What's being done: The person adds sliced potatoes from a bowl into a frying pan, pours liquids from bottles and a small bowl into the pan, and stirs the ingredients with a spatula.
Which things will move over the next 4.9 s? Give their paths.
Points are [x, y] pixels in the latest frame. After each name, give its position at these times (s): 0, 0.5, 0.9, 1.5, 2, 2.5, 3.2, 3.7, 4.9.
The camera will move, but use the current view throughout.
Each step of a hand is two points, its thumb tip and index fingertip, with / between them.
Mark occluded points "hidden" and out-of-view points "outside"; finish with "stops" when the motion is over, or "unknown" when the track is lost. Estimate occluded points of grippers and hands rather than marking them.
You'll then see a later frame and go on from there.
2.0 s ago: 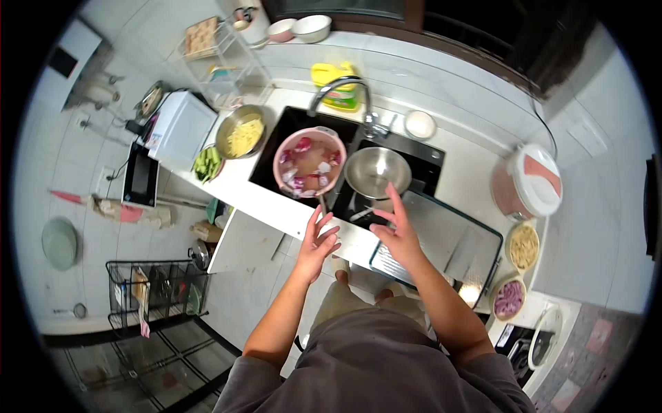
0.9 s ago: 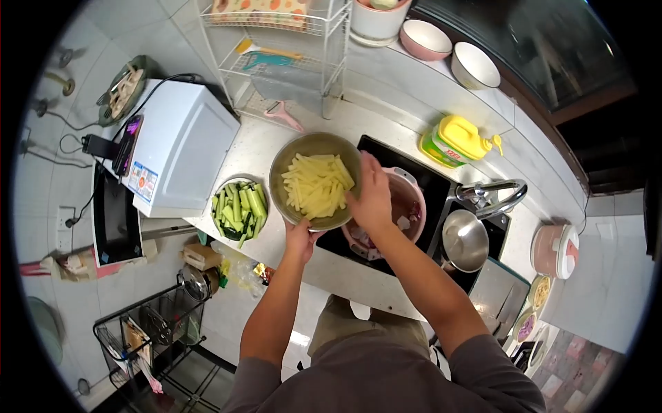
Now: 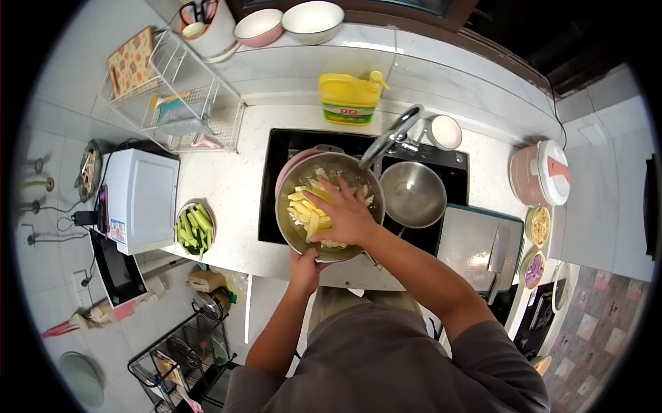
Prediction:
large steel mixing bowl: [330, 206] [330, 215] [320, 216] [321, 213] [305, 209] [270, 189] [265, 169] [280, 170] [274, 221]
pile of potato strips: [318, 211] [319, 215] [313, 216] [306, 213] [284, 211] [255, 191] hidden hidden [262, 215]
left hand: [317, 251]/[306, 229] [313, 259]/[295, 236] [307, 262]/[290, 240] [308, 259]/[282, 233] [293, 258]/[259, 225] [259, 250]/[224, 209] [257, 243]/[227, 188] [272, 243]/[247, 187] [264, 264]/[235, 229]
right hand: [317, 237]/[307, 196] [308, 235]/[305, 200] [315, 229]/[325, 191] [296, 220]/[310, 184] [277, 216]/[292, 181] [242, 196]/[261, 157] [259, 158]/[236, 159] [292, 141]/[250, 140] [253, 220]/[266, 189]

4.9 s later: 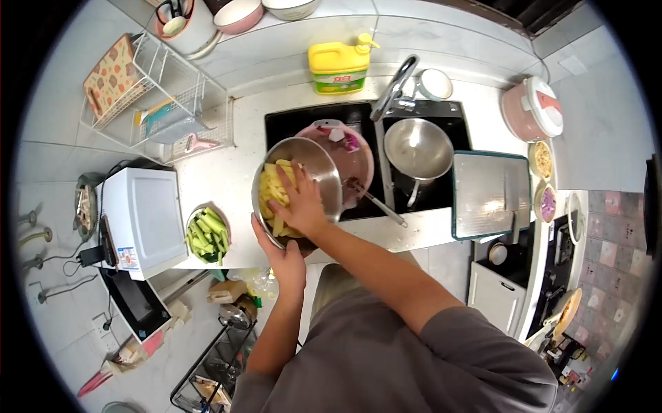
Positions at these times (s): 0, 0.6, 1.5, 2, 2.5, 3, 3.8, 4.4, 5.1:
large steel mixing bowl: [297, 193] [288, 155] [482, 222] [567, 295] [586, 305] [581, 316] [592, 296] [580, 277] [558, 264]
pile of potato strips: [279, 196] [345, 199] [451, 204] [550, 283] [582, 294] [564, 313] stops
black-handled spatula: hidden hidden hidden [562, 332] [562, 334] [565, 344] [573, 342] [563, 336] [556, 327]
left hand: [293, 244]/[255, 216] [273, 245]/[232, 206] [454, 260]/[449, 232] [559, 304]/[560, 294] [588, 301]/[598, 291] [585, 305]/[592, 312] [590, 297]/[597, 286] [574, 288]/[574, 277] [546, 285]/[543, 269]
right hand: [270, 203]/[277, 168] [239, 163]/[240, 115] [488, 255]/[503, 228] [544, 350]/[541, 351] [548, 338]/[546, 339] [552, 347]/[551, 349] [560, 349]/[560, 350] [550, 348]/[550, 348] [545, 341]/[542, 337]

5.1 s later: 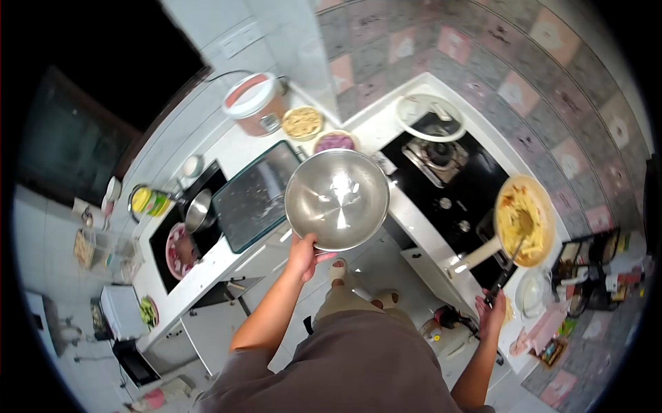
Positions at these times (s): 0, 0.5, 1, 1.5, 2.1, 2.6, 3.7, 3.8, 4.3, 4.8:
large steel mixing bowl: [337, 199] [247, 180] stops
large translucent jug with green label: [628, 253] [628, 253] [628, 253] [628, 253] [628, 253] [629, 254] [581, 311] [573, 312] [568, 303] [557, 294]
red jug cap: hidden hidden hidden hidden hidden hidden [613, 287] [606, 289] [590, 269] [562, 217]
left hand: [315, 237]/[310, 224] [238, 205]/[237, 205] [239, 218]/[247, 224] [422, 250]/[427, 241] [529, 279]/[535, 274] [483, 256]/[485, 253] [602, 286]/[616, 278] [596, 289]/[608, 281] [586, 274]/[578, 259] [560, 222]/[550, 216]
right hand: [502, 291]/[496, 288] [392, 276]/[394, 271] [320, 245]/[321, 223] [511, 307]/[512, 308] [613, 300]/[618, 301] [639, 254]/[638, 261] [602, 298]/[604, 294] [592, 302]/[594, 299] [576, 286]/[584, 285] [565, 266]/[571, 268]

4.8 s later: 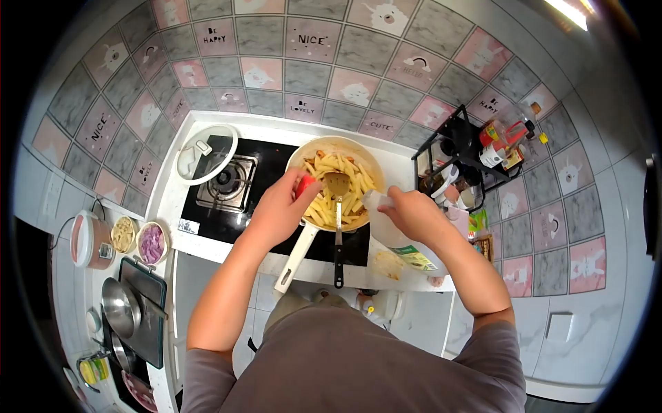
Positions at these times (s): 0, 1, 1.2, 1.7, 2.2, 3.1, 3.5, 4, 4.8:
black-handled spatula: [338, 227] [338, 227] [338, 227] [338, 227] [338, 227] [338, 227] [338, 227] [338, 227] [378, 192]
large translucent jug with green label: [402, 235] [397, 223] [402, 222] [437, 226] [459, 228] [525, 150] [507, 114] [491, 119] [491, 119]
red jug cap: [305, 187] [270, 231] [282, 225] [457, 186] [490, 196] [557, 114] [532, 91] [515, 96] [515, 96]
left hand: [318, 187]/[309, 186] [277, 238]/[277, 231] [290, 234]/[287, 222] [466, 200]/[453, 177] [469, 212]/[493, 211] [361, 213]/[380, 180] [261, 269]/[262, 254] [289, 270]/[286, 262] [294, 259]/[297, 268]
right hand: [383, 209]/[397, 203] [372, 192]/[382, 189] [381, 186]/[393, 185] [451, 208]/[457, 205] [477, 216]/[482, 212] [554, 132]/[550, 137] [526, 101]/[527, 108] [503, 131]/[519, 129] [409, 216]/[415, 216]

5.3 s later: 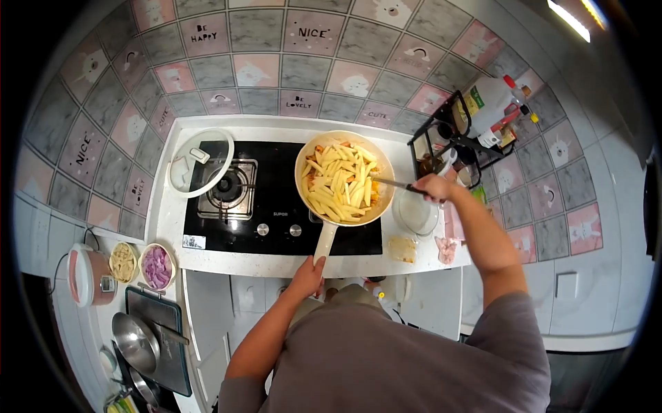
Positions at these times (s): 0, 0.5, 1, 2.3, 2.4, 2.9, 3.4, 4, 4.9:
pile of potato strips: [340, 181] [338, 187] [334, 183] [325, 180] [327, 182] [331, 179] [337, 180] [335, 184] [331, 179]
black-handled spatula: [394, 184] [390, 174] [397, 188] [373, 196] [368, 212] [398, 186] [381, 185] [386, 180] [373, 196]
right hand: [412, 184]/[419, 196] [425, 186]/[425, 174] [427, 179]/[441, 179] [430, 215]/[423, 201] [421, 225]/[410, 215] [440, 200]/[436, 193] [398, 189]/[402, 193] [428, 193]/[428, 181] [422, 210]/[412, 197]

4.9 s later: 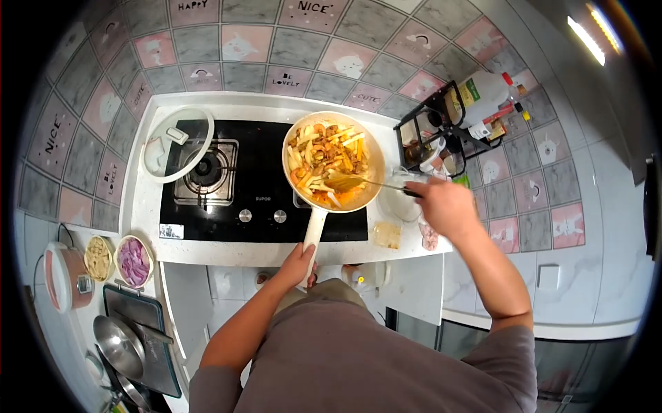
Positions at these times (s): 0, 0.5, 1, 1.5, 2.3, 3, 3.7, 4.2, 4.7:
black-handled spatula: [381, 185] [391, 165] [377, 159] [375, 162] [368, 184] [393, 175] [391, 165] [368, 185] [384, 145]
right hand: [423, 200]/[413, 186] [416, 166]/[417, 170] [403, 168]/[403, 157] [420, 175]/[420, 162] [409, 194]/[398, 182] [423, 178]/[421, 175] [429, 182]/[423, 168] [406, 190]/[400, 183] [423, 162]/[421, 149]

